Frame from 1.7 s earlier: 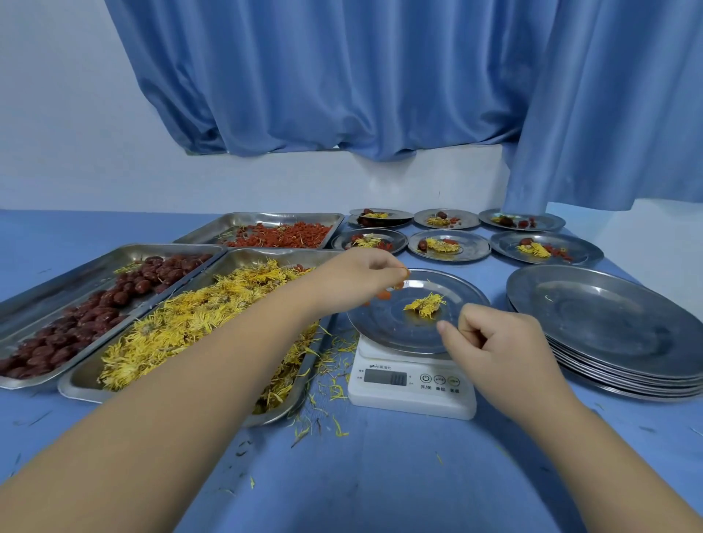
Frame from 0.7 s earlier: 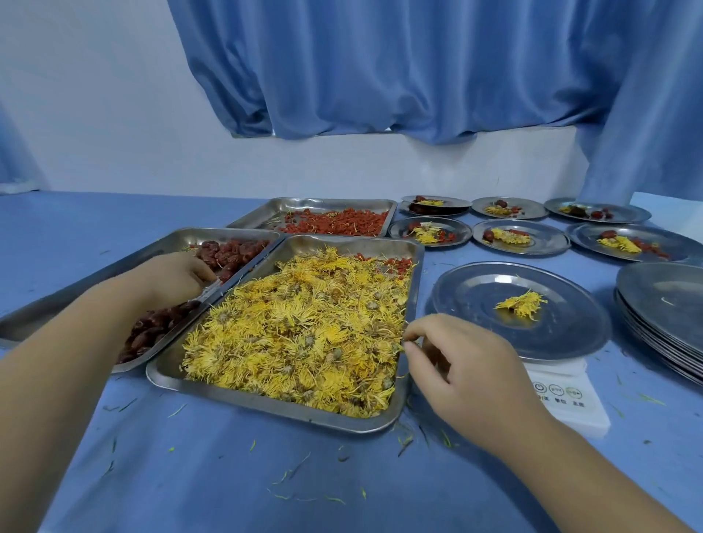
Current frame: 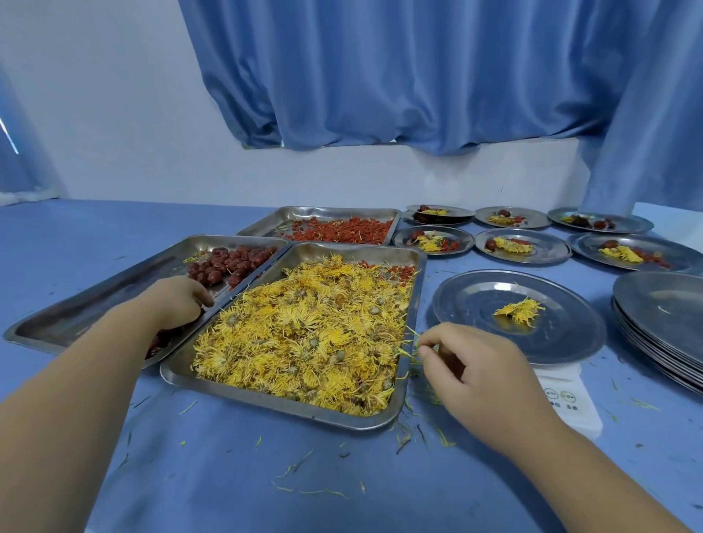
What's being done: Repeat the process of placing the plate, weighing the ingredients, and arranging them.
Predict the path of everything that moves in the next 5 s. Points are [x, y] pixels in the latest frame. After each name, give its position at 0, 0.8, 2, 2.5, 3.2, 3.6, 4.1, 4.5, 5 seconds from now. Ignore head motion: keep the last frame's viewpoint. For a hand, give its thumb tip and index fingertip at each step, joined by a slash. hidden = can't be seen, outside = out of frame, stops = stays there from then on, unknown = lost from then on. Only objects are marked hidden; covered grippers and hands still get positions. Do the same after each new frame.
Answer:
dried red date: hidden [381, 275] [503, 325] stops
pinch of red goji berries: hidden hidden hidden hidden hidden hidden [366, 231] [373, 222] [473, 248]
left hand: [184, 307]/[212, 303] [391, 257]/[394, 273] [363, 216]/[362, 226] [360, 242]/[366, 242] [366, 242]/[381, 249] [364, 241]/[371, 242] [360, 233]/[373, 235] [372, 221]/[381, 221] [470, 248]/[484, 248]
right hand: [422, 351]/[419, 358] [528, 283]/[518, 295] [500, 221]/[496, 239] [501, 223]/[496, 239] [503, 225]/[497, 239] [505, 225]/[501, 240] [508, 222]/[503, 236] [523, 216]/[516, 231] [557, 179]/[550, 194]

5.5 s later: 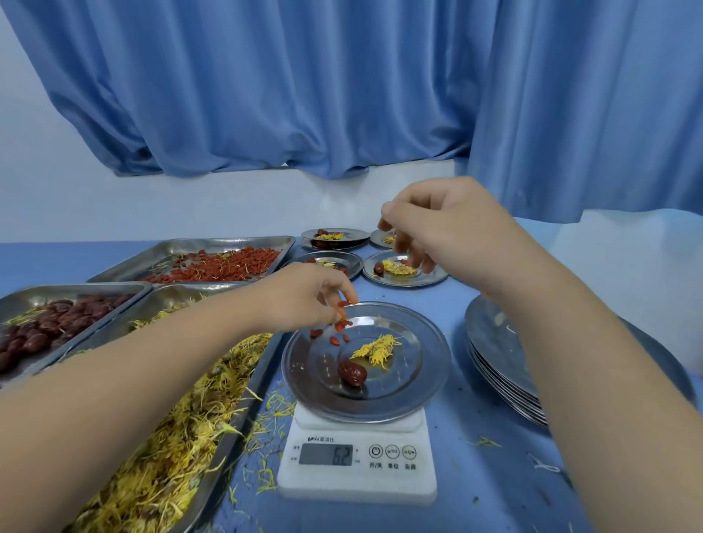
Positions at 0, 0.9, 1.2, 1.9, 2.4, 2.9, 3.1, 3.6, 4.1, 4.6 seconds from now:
small round steel plate: [366, 362] [366, 362] [366, 362] [366, 362] [366, 362] [369, 336] [357, 289] [325, 240] [313, 260] [315, 265]
dried red date: [351, 373] [351, 373] [351, 373] [351, 373] [351, 373] [357, 346] [343, 301] [309, 249] [299, 269] [309, 266]
pinch of red goji berries: [338, 326] [344, 346] [343, 349] [343, 349] [343, 349] [342, 325] [331, 283] [309, 239] [298, 262] hidden
left hand: [343, 315]/[358, 304] [351, 328]/[358, 318] [352, 327]/[357, 313] [298, 294]/[313, 296] [264, 303]/[284, 308] [233, 286]/[263, 287] [193, 279]/[231, 274] [158, 287]/[204, 270] [151, 292]/[196, 272] [161, 290]/[200, 273]
right hand: [386, 203]/[385, 231] [422, 366]/[425, 384] [422, 367]/[430, 388] [425, 363]/[447, 398] [429, 370]/[448, 384] [435, 356]/[449, 355] [417, 302]/[428, 297] [359, 255]/[356, 247] [339, 271]/[343, 265] [323, 274]/[325, 269]

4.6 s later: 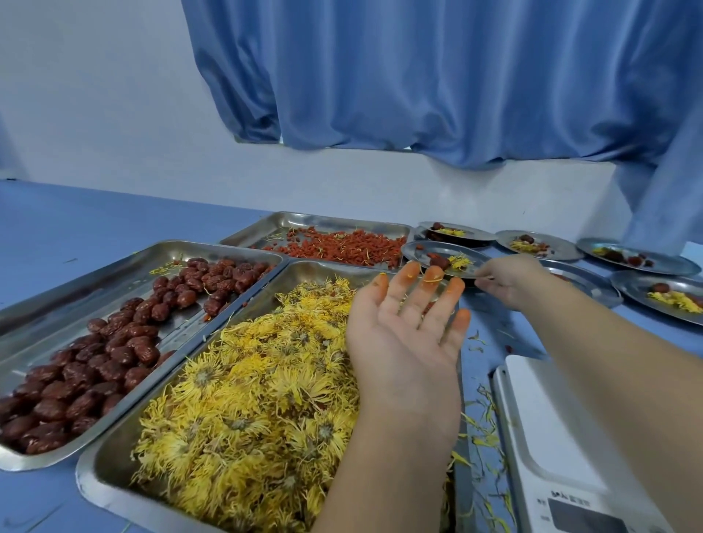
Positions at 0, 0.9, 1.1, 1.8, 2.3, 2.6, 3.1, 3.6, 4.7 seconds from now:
large round steel plate: outside outside outside outside outside [633, 419] [630, 411] stops
left hand: [385, 272]/[428, 259] [511, 322]/[540, 329] [526, 326]/[547, 338] [513, 323]/[540, 334] [483, 307]/[508, 309] [469, 298]/[492, 298] [477, 300]/[496, 301] [476, 303]/[502, 303] [499, 314]/[518, 317]
right hand: [474, 275]/[478, 270] outside outside outside outside outside outside outside outside

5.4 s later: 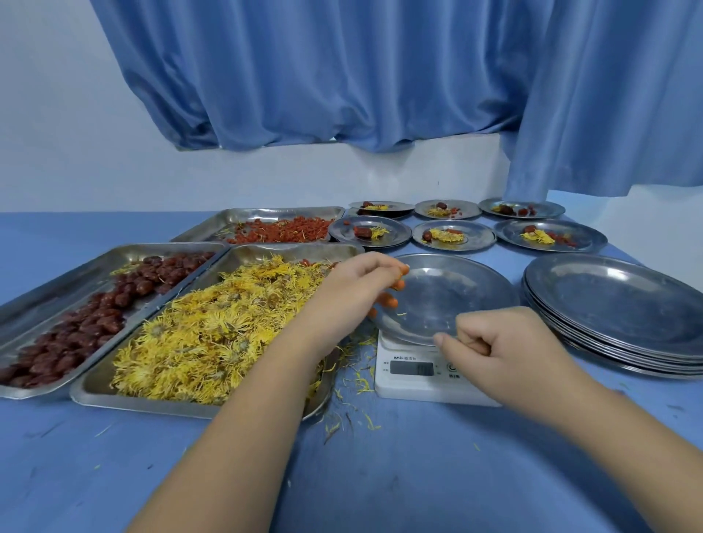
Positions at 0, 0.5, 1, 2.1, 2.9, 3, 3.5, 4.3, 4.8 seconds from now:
dried yellow chrysanthemum flower: hidden hidden [231, 310] [430, 299] stops
dried red date: hidden hidden hidden hidden hidden hidden hidden [165, 271] [334, 261]
left hand: [396, 265]/[411, 270] [249, 268]/[254, 275] [234, 320]/[246, 300] [432, 288]/[430, 278] [182, 236]/[189, 254] [155, 241]/[161, 260] [143, 296]/[179, 279] [168, 272]/[170, 272] [336, 260]/[350, 260]
right hand: [435, 337]/[496, 351] [418, 369]/[480, 381] [428, 364]/[483, 375] [463, 323]/[522, 346] [310, 339]/[312, 333] [310, 343]/[310, 334] [315, 338]/[315, 339] [331, 326]/[328, 340] [473, 247]/[450, 266]

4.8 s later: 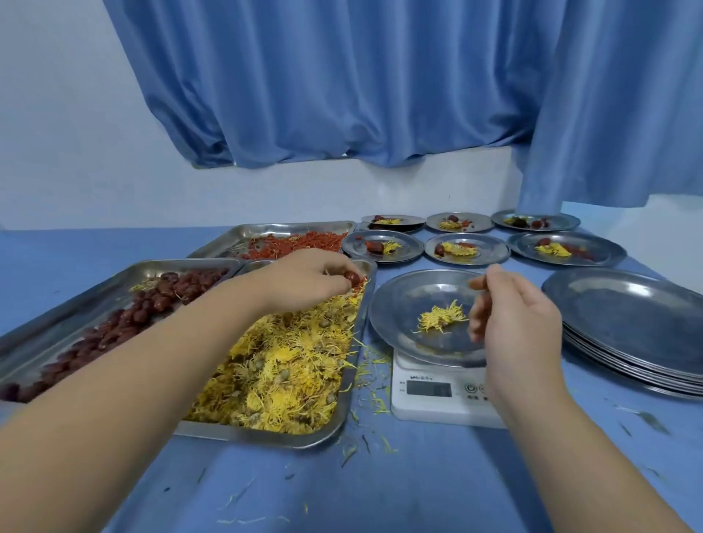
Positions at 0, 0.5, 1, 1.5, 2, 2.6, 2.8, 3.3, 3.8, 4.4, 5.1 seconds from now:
dried red date: [351, 279] [411, 320] stops
pinch of red goji berries: hidden hidden hidden hidden hidden hidden hidden [319, 248] [400, 243] [442, 280] [426, 296]
left hand: [353, 278]/[367, 278] [396, 299]/[424, 294] [317, 254]/[330, 248] [316, 237]/[316, 240] [323, 254]/[331, 265] [322, 258]/[332, 260] [320, 255]/[329, 260] [312, 244]/[323, 245] [395, 244]/[404, 236] [445, 280]/[457, 265] [426, 281]/[435, 278]
right hand: [493, 267]/[470, 287] [509, 267]/[490, 285] [437, 236]/[430, 245] [426, 226]/[424, 235] [425, 224]/[422, 237] [425, 224]/[422, 237] [425, 224]/[423, 238] [429, 222]/[427, 236] [447, 197]/[444, 210] [459, 215]/[463, 228] [497, 272]/[502, 279]

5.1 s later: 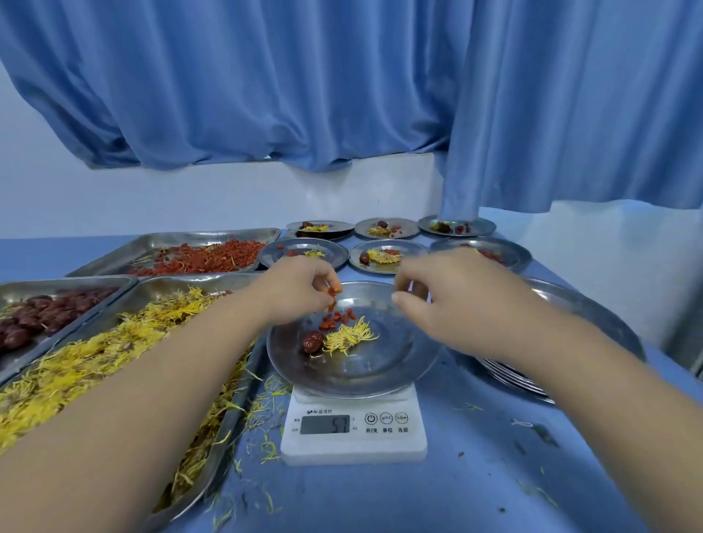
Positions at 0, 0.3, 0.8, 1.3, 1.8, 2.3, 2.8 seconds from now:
left hand: [334, 296]/[343, 293] [323, 291]/[346, 292] [318, 290]/[346, 289] [320, 292]/[342, 283] [324, 294]/[342, 269] [322, 281]/[335, 271] [299, 274]/[308, 275]
right hand: [390, 290]/[398, 297] [436, 349]/[441, 364] [443, 358]/[443, 375] [440, 362]/[444, 381] [439, 363]/[440, 381] [438, 363]/[439, 382] [436, 356]/[452, 367]

